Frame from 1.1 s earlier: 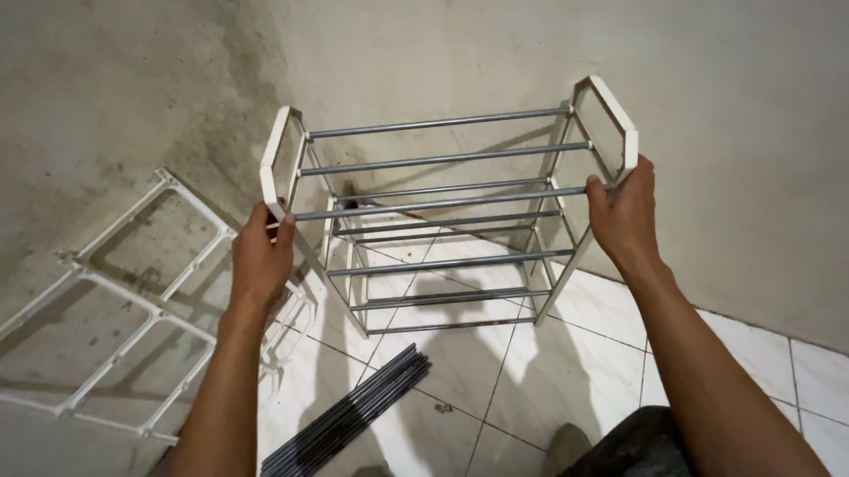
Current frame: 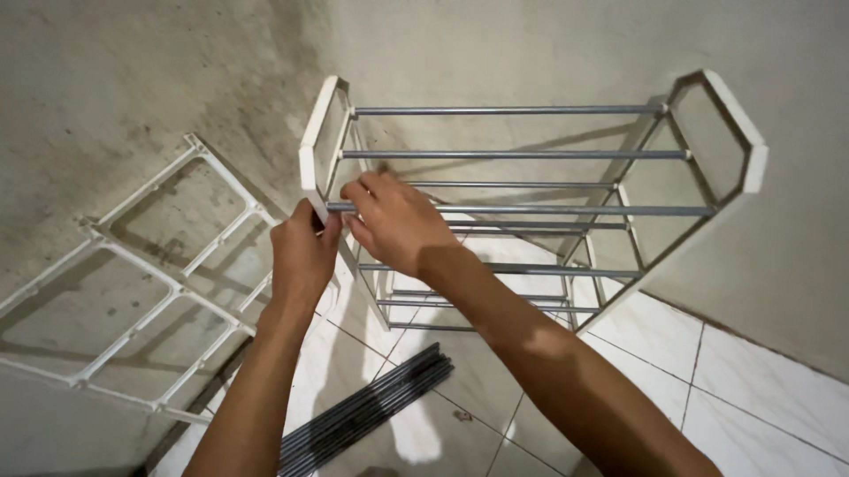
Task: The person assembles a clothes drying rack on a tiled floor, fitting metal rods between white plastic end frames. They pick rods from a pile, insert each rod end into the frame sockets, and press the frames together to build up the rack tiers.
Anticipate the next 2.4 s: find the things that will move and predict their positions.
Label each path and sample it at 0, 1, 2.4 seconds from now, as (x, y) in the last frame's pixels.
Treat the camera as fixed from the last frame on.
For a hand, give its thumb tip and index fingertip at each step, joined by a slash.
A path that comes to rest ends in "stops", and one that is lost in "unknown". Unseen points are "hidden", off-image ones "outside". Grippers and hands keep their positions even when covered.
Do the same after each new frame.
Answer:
white plastic rack with metal rods: (511, 212) (489, 212) (489, 212)
right hand: (350, 220)/(349, 197) (332, 217)/(339, 204) (338, 217)/(342, 210)

